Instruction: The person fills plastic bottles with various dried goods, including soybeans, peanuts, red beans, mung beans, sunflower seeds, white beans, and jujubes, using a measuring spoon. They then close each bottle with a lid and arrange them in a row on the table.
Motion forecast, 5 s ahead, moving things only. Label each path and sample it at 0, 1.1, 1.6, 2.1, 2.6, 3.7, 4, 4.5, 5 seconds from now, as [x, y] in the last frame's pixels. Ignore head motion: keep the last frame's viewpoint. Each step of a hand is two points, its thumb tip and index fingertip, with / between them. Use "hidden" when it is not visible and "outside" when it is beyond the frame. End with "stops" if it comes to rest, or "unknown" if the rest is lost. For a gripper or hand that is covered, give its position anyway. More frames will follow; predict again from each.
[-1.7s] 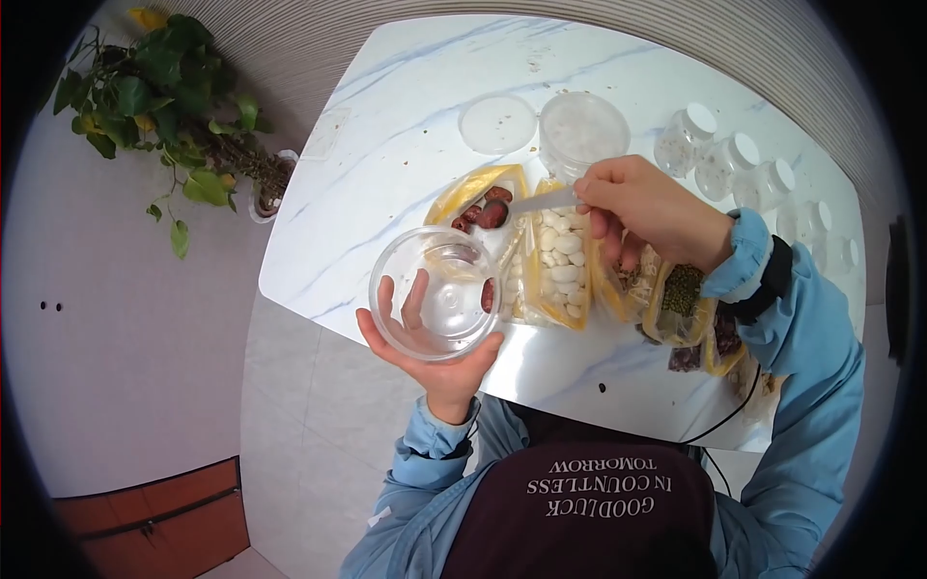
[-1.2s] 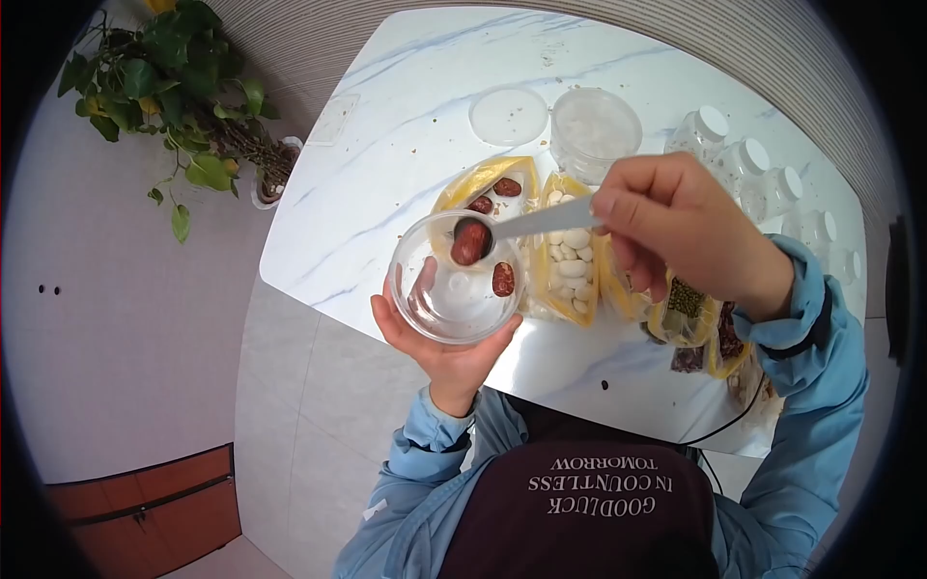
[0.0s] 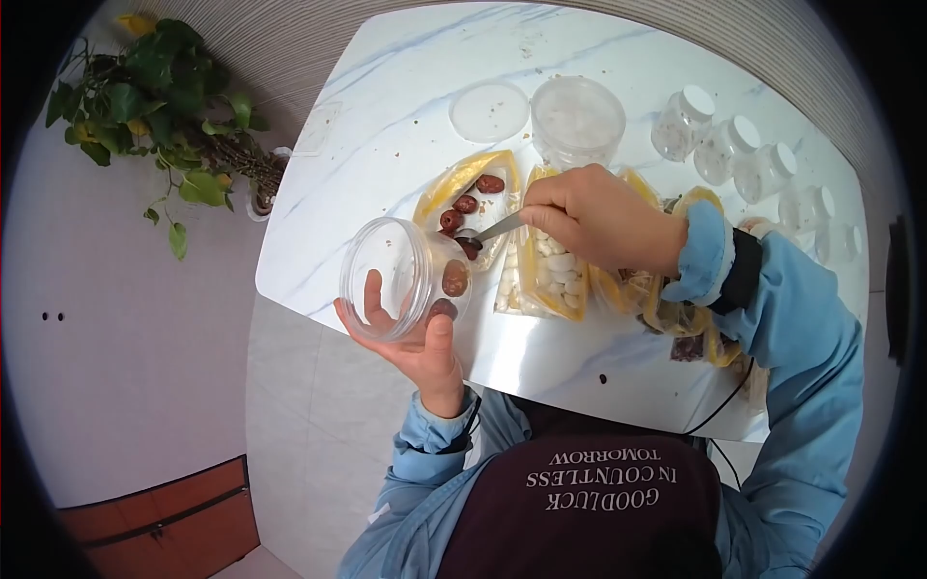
clear wide plastic jar: [404, 279] [440, 283] [398, 288] [396, 289] [404, 285] [428, 280] [420, 285] [400, 289] [409, 284]
metal measuring spoon: [495, 230] [479, 274] [476, 200] [453, 233] [486, 222] [466, 234] [467, 220] [501, 231] [498, 241]
left hand: [441, 312]/[337, 300] [508, 321]/[363, 293] [441, 316]/[337, 301] [428, 325]/[332, 302] [432, 324]/[337, 295] [493, 318]/[354, 292] [480, 318]/[346, 302] [435, 322]/[336, 300] [427, 319]/[351, 285]
right hand: [528, 214]/[542, 221] [542, 262]/[548, 256] [525, 192]/[527, 193] [508, 250]/[498, 243] [512, 197]/[532, 231] [536, 226]/[536, 227] [543, 196]/[538, 195] [531, 211]/[545, 217] [518, 222]/[544, 256]

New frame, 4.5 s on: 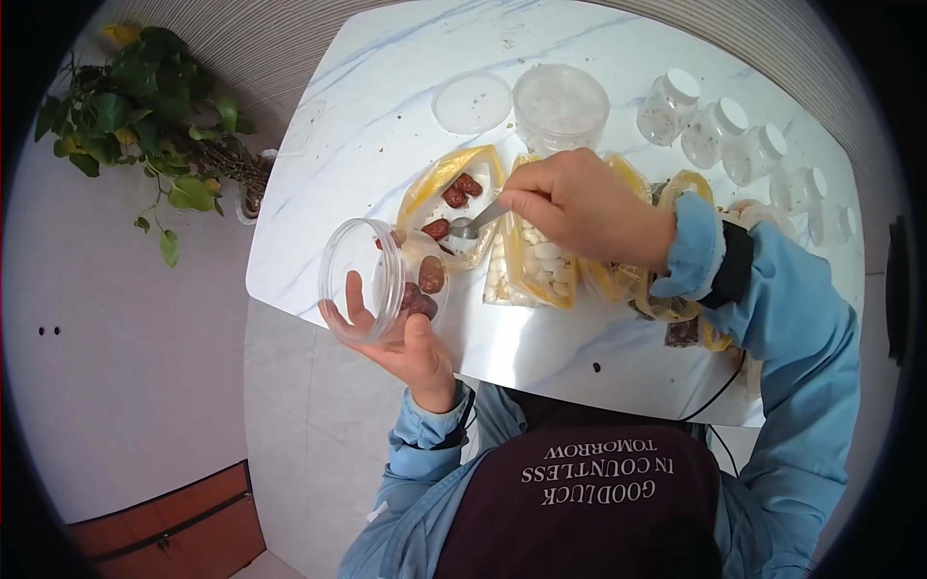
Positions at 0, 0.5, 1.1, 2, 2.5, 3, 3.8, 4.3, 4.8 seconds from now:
clear wide plastic jar: [382, 282] [391, 277] [393, 282] [399, 278] [404, 290] [412, 284] [424, 276] [393, 273] [395, 273]
metal measuring spoon: [482, 219] [479, 230] [491, 198] [480, 222] [499, 201] [500, 175] [458, 202] [465, 181] [481, 210]
left hand: [418, 314]/[321, 297] [410, 312]/[334, 280] [434, 314]/[322, 295] [416, 321]/[338, 279] [448, 339]/[328, 297] [475, 326]/[334, 296] [487, 319]/[347, 283] [440, 306]/[331, 288] [443, 305]/[330, 291]
right hand: [511, 197]/[527, 203] [500, 209]/[528, 243] [538, 174]/[544, 206] [511, 206]/[520, 231] [539, 183]/[538, 207] [554, 167]/[548, 188] [549, 184]/[537, 185] [501, 177]/[503, 173] [515, 189]/[516, 208]

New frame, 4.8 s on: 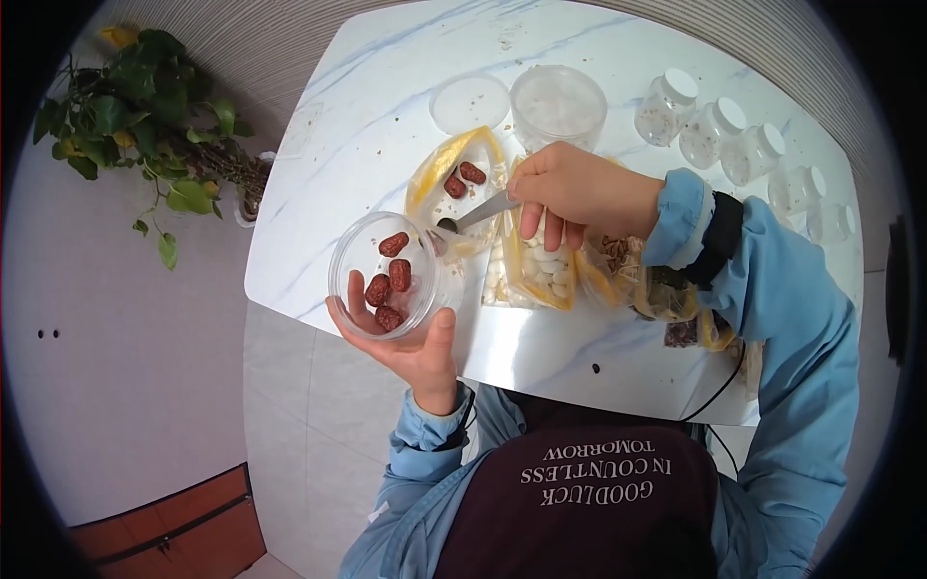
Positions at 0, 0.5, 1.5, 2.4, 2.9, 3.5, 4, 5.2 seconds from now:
clear wide plastic jar: [395, 276] [409, 288] [378, 300] [373, 185] [361, 244] [425, 287] [399, 279] [408, 122]
metal measuring spoon: [481, 213] [481, 226] [499, 170] [478, 190] [492, 191] [475, 262] [459, 169] [476, 183]
left hand: [444, 307]/[331, 295] [449, 334]/[338, 289] [417, 355]/[307, 302] [350, 230]/[343, 166] [369, 305]/[292, 232] [482, 339]/[349, 275] [448, 330]/[329, 273] [416, 134]/[421, 119]
right hand: [515, 191]/[516, 210] [508, 211]/[513, 229] [542, 182]/[546, 176] [514, 185]/[508, 207] [542, 182]/[532, 198] [556, 254]/[542, 248] [568, 192]/[533, 172] [533, 216]/[513, 195]

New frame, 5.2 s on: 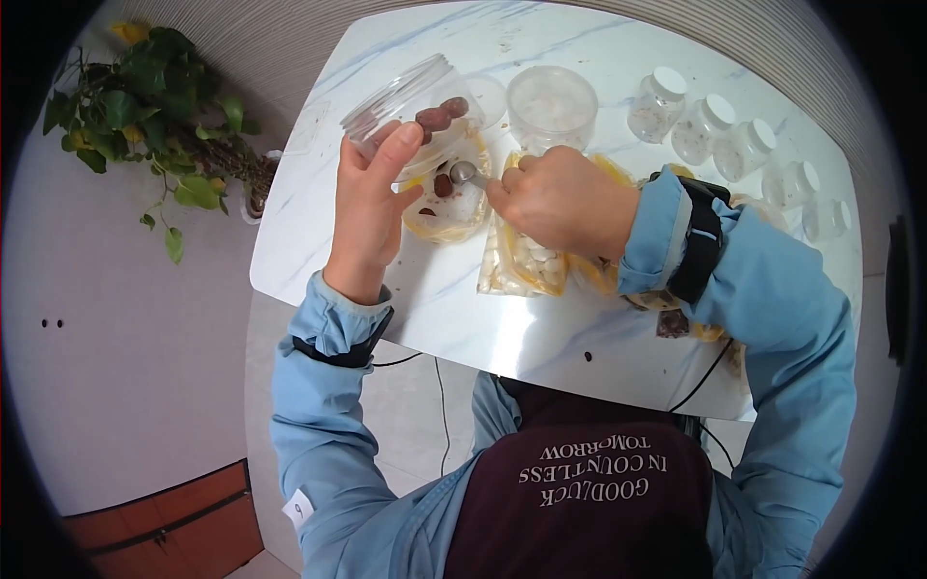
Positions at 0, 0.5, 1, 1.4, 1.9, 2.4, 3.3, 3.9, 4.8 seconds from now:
clear wide plastic jar: [410, 119] [415, 137] [414, 141] [404, 147] [406, 155] [392, 165] [430, 281] [423, 299] [372, 282]
metal measuring spoon: [474, 177] [475, 179] [477, 178] [481, 180] [485, 179] [494, 188] [454, 259] [478, 178] [460, 220]
left hand: [417, 129]/[423, 116] [416, 133]/[412, 128] [415, 140]/[404, 131] [406, 158]/[414, 131] [404, 166]/[420, 139] [392, 181]/[402, 146] [493, 322]/[362, 280] [479, 338]/[359, 294] [371, 335]/[329, 273]
right hand: [526, 208]/[508, 188] [527, 212]/[513, 194] [528, 211]/[516, 193] [533, 214]/[525, 199] [531, 201]/[529, 191] [529, 173]/[527, 192] [529, 241]/[512, 227] [512, 173]/[509, 168] [495, 208]/[491, 214]

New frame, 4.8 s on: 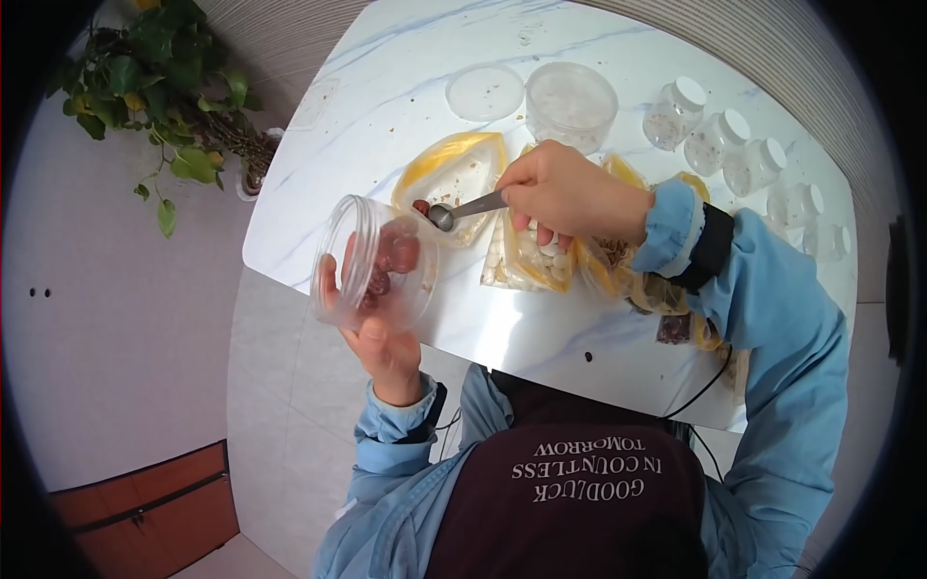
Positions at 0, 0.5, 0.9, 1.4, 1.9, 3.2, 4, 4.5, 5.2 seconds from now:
clear wide plastic jar: [375, 265] [394, 246] [390, 269] [426, 277] [409, 295] [378, 252] [413, 277] [389, 284] [383, 283]
metal measuring spoon: [472, 207] [479, 217] [493, 189] [479, 216] [476, 181] [491, 193] [474, 186] [497, 209] [469, 224]
left hand: [373, 321]/[329, 252] [395, 304]/[338, 229] [422, 327]/[327, 254] [480, 327]/[359, 264] [441, 350]/[345, 273] [388, 313]/[319, 235] [455, 334]/[349, 258] [432, 339]/[327, 267] [422, 342]/[325, 268]
right hand: [511, 198]/[503, 204] [505, 207]/[500, 218] [533, 177]/[534, 198] [550, 196]/[523, 189] [516, 172]/[505, 167] [533, 179]/[527, 195] [566, 184]/[544, 178] [556, 238]/[548, 225] [518, 107]/[520, 110]

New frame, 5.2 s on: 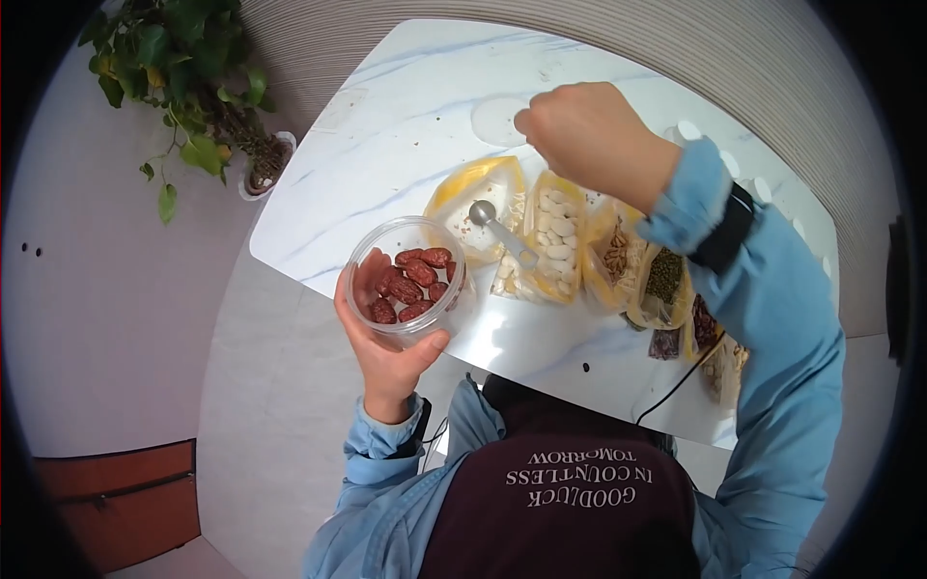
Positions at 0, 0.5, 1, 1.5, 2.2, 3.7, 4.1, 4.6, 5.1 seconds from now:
clear wide plastic jar: [410, 276] [403, 293] [408, 292] [412, 291] [419, 312] [545, 377] [508, 338] [389, 91] [478, 103]
round translucent jar lid: [503, 120] [503, 120] [499, 121] [481, 138] [424, 289] [560, 315] [500, 255] [371, 67] [462, 81]
left hand: [446, 334]/[350, 259] [439, 348]/[348, 272] [442, 348]/[350, 272] [446, 347]/[355, 270] [461, 368]/[369, 266] [546, 413]/[498, 266] [454, 368]/[438, 219] [388, 89]/[331, 81] [490, 111]/[434, 75]
right hand: [547, 134]/[548, 137] [507, 145]/[507, 147] [484, 143]/[497, 135] [463, 161]/[479, 118] [459, 345]/[372, 248] [540, 405]/[535, 267] [624, 336]/[593, 254] [784, 513]/[806, 434] [764, 475]/[770, 415]

